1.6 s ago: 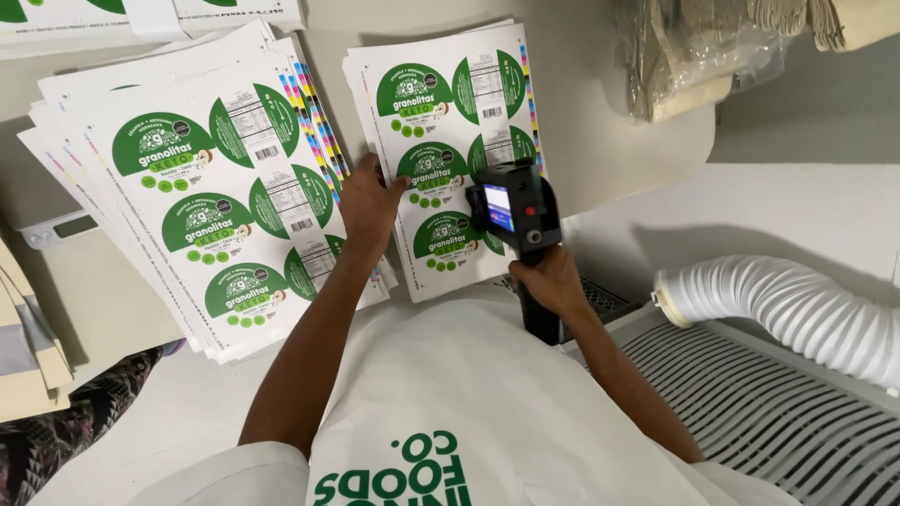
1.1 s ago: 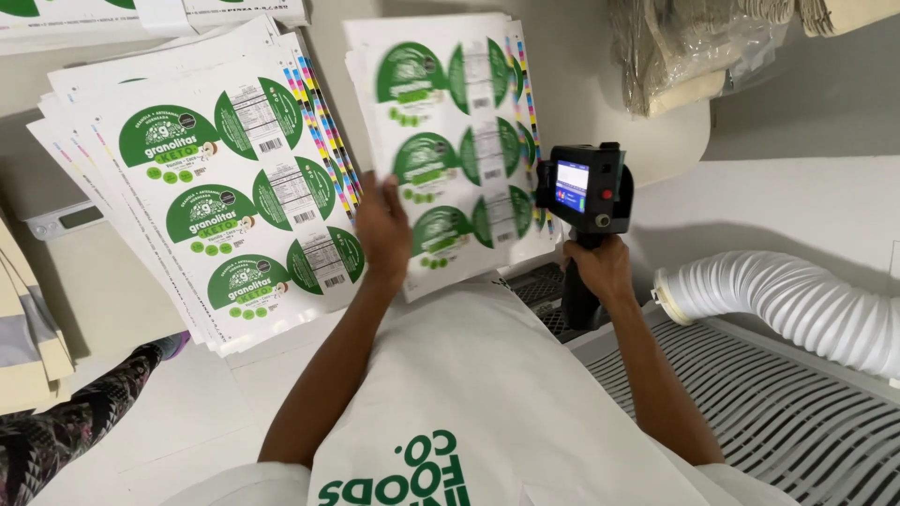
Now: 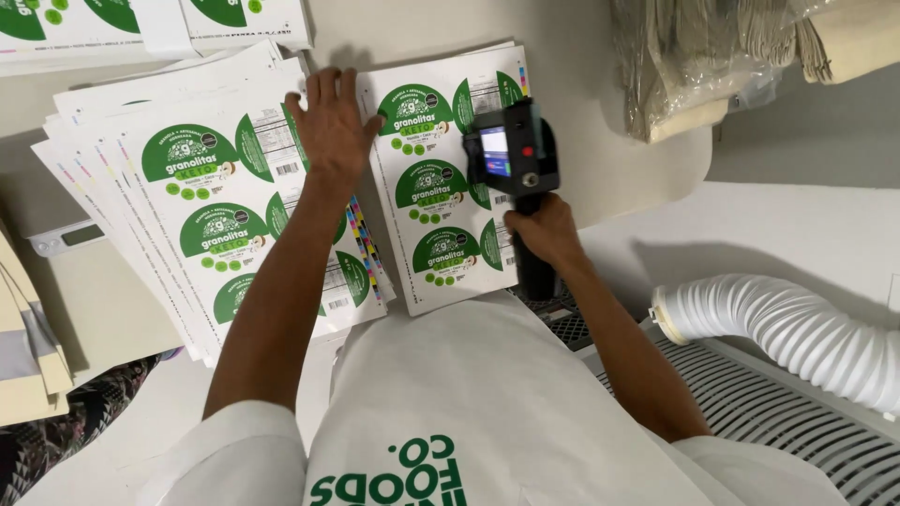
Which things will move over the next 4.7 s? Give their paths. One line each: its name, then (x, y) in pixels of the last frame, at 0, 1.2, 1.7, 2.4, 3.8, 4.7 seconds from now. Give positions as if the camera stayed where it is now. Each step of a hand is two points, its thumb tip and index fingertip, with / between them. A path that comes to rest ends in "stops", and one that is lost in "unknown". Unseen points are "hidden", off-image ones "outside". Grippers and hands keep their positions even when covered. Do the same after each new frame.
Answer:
black handheld inkjet printer: (516, 160) (489, 72) (562, 59) (536, 55) (524, 227) (520, 235)
white sheet of green labels: (453, 183) (453, 183) (374, 172) (225, 220) (225, 220) hidden
white sheet of green labels: hidden hidden (456, 178) (456, 178) (456, 178) (259, 209)
left hand: (379, 119)/(349, 75) (395, 131)/(359, 108) (298, 175)/(277, 180) (386, 109)/(357, 64) (406, 181)/(380, 162) (179, 237)/(174, 259)
right hand: (510, 226)/(517, 218) (483, 141)/(489, 146) (531, 130)/(545, 141) (525, 132)/(529, 126) (517, 281)/(529, 286) (515, 291)/(517, 291)

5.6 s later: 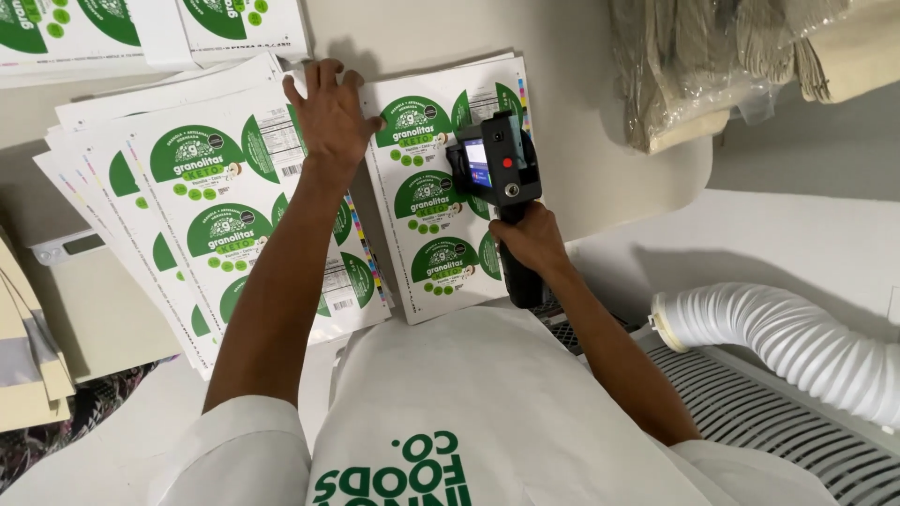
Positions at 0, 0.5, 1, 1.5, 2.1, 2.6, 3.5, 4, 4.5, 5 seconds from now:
black handheld inkjet printer: (499, 171) (537, 113) (510, 79) (513, 79) (551, 75) (499, 169) (509, 250) (583, 243) (526, 243) (511, 175)
white sheet of green labels: (453, 193) (453, 193) (454, 193) (266, 214) (241, 222) (241, 222) (241, 222) (241, 222) hidden hidden
white sheet of green labels: hidden hidden hidden (452, 191) (452, 191) (452, 191) (452, 191) (413, 195) (249, 232) (246, 227)
left hand: (383, 123)/(356, 85) (389, 148)/(346, 103) (403, 187)/(377, 165) (197, 203)/(170, 224) (381, 124)/(347, 82) (383, 123)/(356, 84) (408, 195)/(380, 176) (350, 240)/(327, 232) (172, 254)/(139, 275) (388, 127)/(352, 79)
right hand: (496, 234)/(504, 232) (523, 179)/(534, 185) (503, 150)/(509, 158) (501, 159)/(507, 150) (533, 156)/(540, 152) (495, 231)/(503, 228) (502, 302)/(509, 310) (550, 289)/(559, 295) (519, 299)/(526, 291) (505, 242)/(514, 235)

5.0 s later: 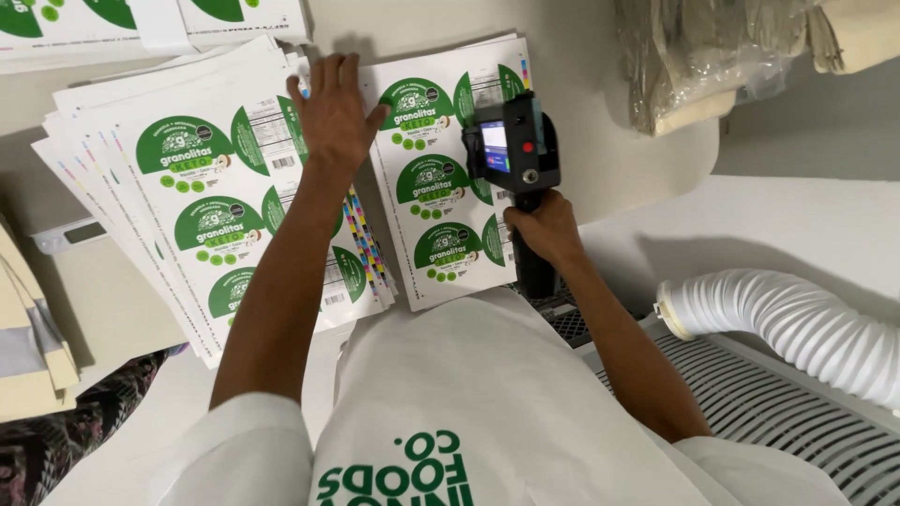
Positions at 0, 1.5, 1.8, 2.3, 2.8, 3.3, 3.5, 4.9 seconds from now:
black handheld inkjet printer: (515, 155) (564, 40) (549, 42) (506, 50) (535, 120) (553, 139) (579, 158) (514, 225)
white sheet of green labels: (454, 177) (456, 172) (294, 181) (237, 209) (237, 209) (237, 209) (237, 209) hidden
white sheet of green labels: hidden hidden (453, 166) (453, 166) (453, 166) (453, 166) (453, 166) (238, 212)
left hand: (389, 107)/(352, 58) (391, 159)/(395, 175) (195, 191)/(198, 214) (256, 118)/(205, 97) (390, 93)/(360, 58) (402, 141)/(370, 119) (407, 177)/(381, 160) (168, 224)/(114, 238)
right hand: (509, 223)/(519, 216) (537, 114)/(545, 120) (524, 121)/(537, 126) (498, 131)/(499, 118) (527, 193)/(535, 179) (537, 199)/(545, 209) (552, 213)/(560, 224) (512, 282)/(515, 281)

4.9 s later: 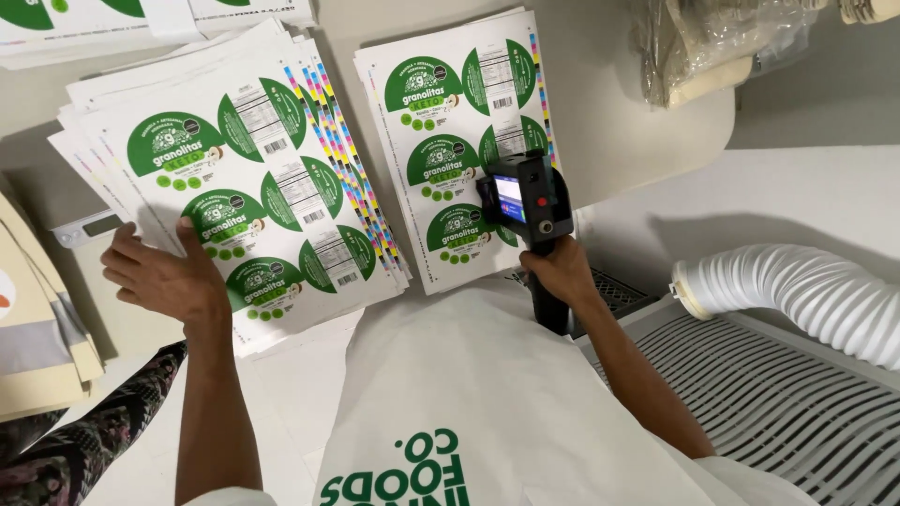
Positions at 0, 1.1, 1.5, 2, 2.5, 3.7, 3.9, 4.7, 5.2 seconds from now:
black handheld inkjet printer: (526, 207) (570, 99) (499, 35) (583, 22) (606, 34) (549, 61) (567, 61) (596, 50) (583, 58)
white sheet of green labels: (465, 156) (465, 156) (465, 156) (465, 156) (465, 154) (437, 157) stops
left hand: (183, 218)/(132, 232) (399, 93)/(364, 44) (389, 90)/(373, 45) (382, 63)/(381, 59) (407, 131)/(400, 135) (366, 141)/(341, 117) (393, 136)/(379, 122) (524, 133)/(491, 131) (520, 131)/(492, 129)
right hand: (527, 264)/(529, 263) (560, 171)/(568, 167) (496, 113)/(506, 113) (550, 96)/(558, 99) (565, 105)/(568, 93) (501, 119)/(517, 105) (508, 118)/(530, 101) (530, 109)/(542, 98) (527, 114)/(542, 114)

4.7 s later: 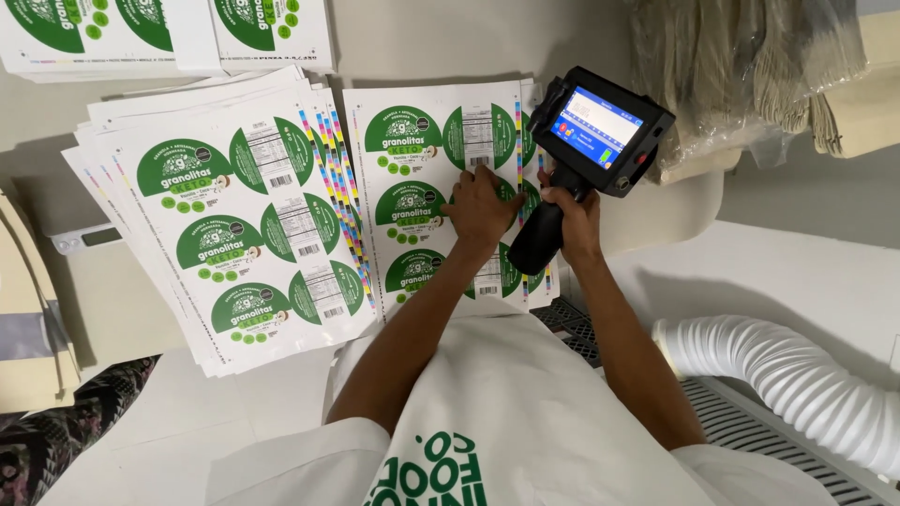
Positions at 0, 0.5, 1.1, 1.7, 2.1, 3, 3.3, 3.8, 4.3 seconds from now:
black handheld inkjet printer: (598, 139) (585, 144) (575, 148) (579, 153) (586, 147) (522, 114) (496, 111) (550, 166) (531, 185)
white sheet of green labels: (439, 205) (438, 204) (437, 204) (440, 212) (238, 240) (244, 234) stops
left hand: (524, 195)/(493, 188) (520, 194)/(494, 188) (388, 200)/(336, 178) (361, 207)/(361, 203) (129, 251)/(123, 263) (422, 199)/(398, 196) (422, 198)/(395, 193) (427, 211)/(395, 196) (427, 212)/(396, 197)
right hand: (531, 183)/(544, 172) (528, 187)/(542, 186) (520, 199)/(536, 180) (514, 198)/(538, 184) (536, 205)/(538, 191) (501, 186)/(509, 186) (485, 181)/(489, 179) (521, 229)/(533, 233) (511, 243)/(519, 247)

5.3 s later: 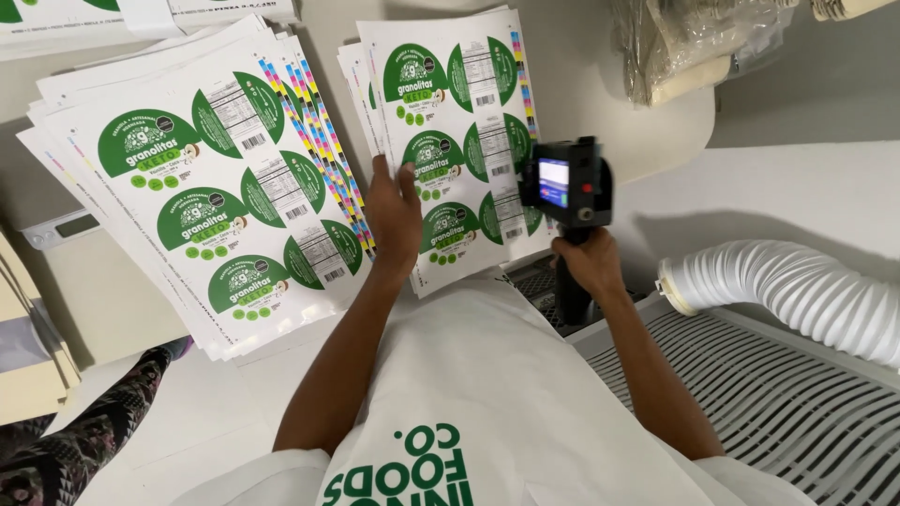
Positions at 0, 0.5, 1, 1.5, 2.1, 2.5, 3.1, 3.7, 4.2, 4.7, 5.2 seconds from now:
black handheld inkjet printer: (568, 193) (521, 207) (554, 156) (529, 115) (477, 30) (570, 7) (477, 24) (531, 91) (535, 110) (532, 191) (576, 187)
white sheet of green labels: (454, 152) (245, 204) (242, 203) (242, 203) (242, 203) (242, 203) hidden hidden hidden hidden hidden
white sheet of green labels: hidden (454, 153) (454, 153) (454, 153) (454, 153) (441, 145) (228, 189) stops
left hand: (407, 161)/(396, 162) (174, 219)/(148, 248) (360, 100)/(341, 78) (380, 79)/(351, 35) (374, 84)/(329, 38) (378, 137)/(375, 153) (282, 101)/(222, 86) (374, 81)/(350, 46) (390, 118)/(368, 97) (411, 161)/(384, 144) (419, 176)/(404, 161)
right hand: (552, 243)/(561, 247) (519, 262)/(520, 258) (546, 216)/(549, 212) (529, 181)/(533, 178) (479, 110)/(483, 102) (532, 84)/(540, 87) (479, 106)/(481, 94) (526, 159)/(534, 150) (523, 172)/(533, 177) (525, 246)/(534, 251) (563, 240)/(574, 243)

